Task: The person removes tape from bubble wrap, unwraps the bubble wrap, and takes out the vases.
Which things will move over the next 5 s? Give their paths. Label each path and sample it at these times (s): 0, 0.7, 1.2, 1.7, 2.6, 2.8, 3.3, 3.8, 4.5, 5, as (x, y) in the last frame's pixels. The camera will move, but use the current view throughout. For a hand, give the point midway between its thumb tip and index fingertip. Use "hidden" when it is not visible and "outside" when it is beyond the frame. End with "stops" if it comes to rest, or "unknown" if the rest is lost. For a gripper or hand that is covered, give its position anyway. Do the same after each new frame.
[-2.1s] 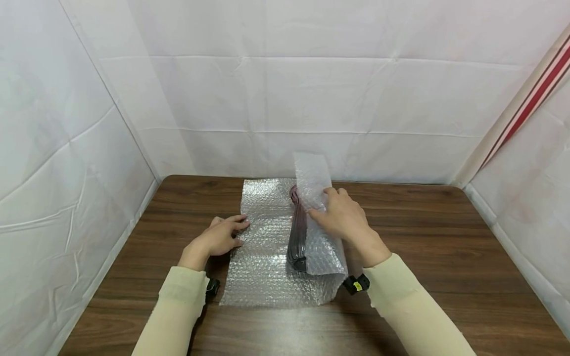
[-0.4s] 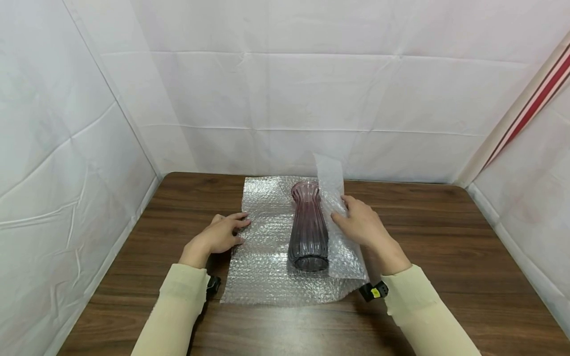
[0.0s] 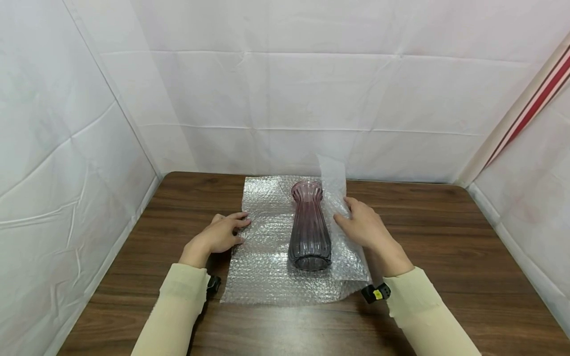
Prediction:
clear bubble wrap sheet: (296, 237) (297, 237) (298, 238) (299, 237) (301, 237) (302, 237) (304, 237) stops
right hand: (342, 203) (343, 201) (343, 202) (344, 204) (349, 210) (350, 211) (354, 205) (354, 207) (355, 208) (359, 208)

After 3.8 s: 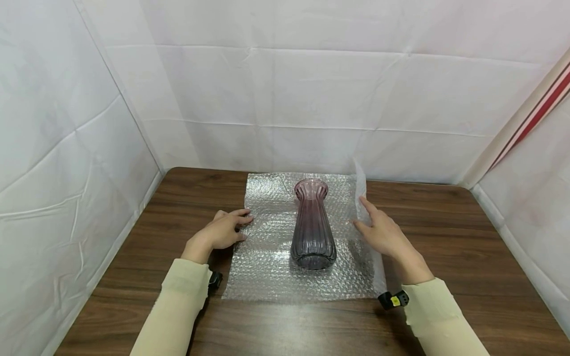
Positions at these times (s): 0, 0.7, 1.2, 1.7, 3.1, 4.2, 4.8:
right hand: (357, 206) (359, 207) (362, 207) (364, 208) (370, 213) (376, 216) (379, 216)

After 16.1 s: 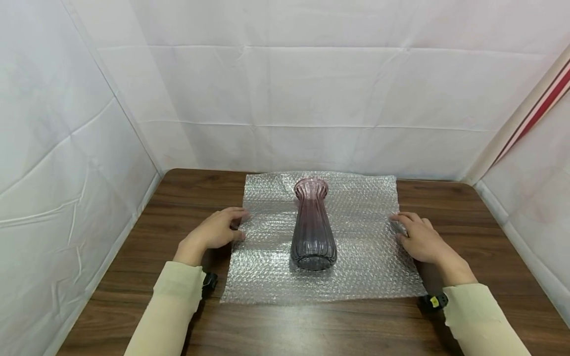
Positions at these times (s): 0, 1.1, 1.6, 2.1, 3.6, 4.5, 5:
left hand: (252, 221) (256, 211) (263, 213) (274, 215) (294, 213) (302, 215) (304, 216)
right hand: (391, 224) (380, 218) (370, 219) (357, 221) (330, 220) (324, 217) (323, 217)

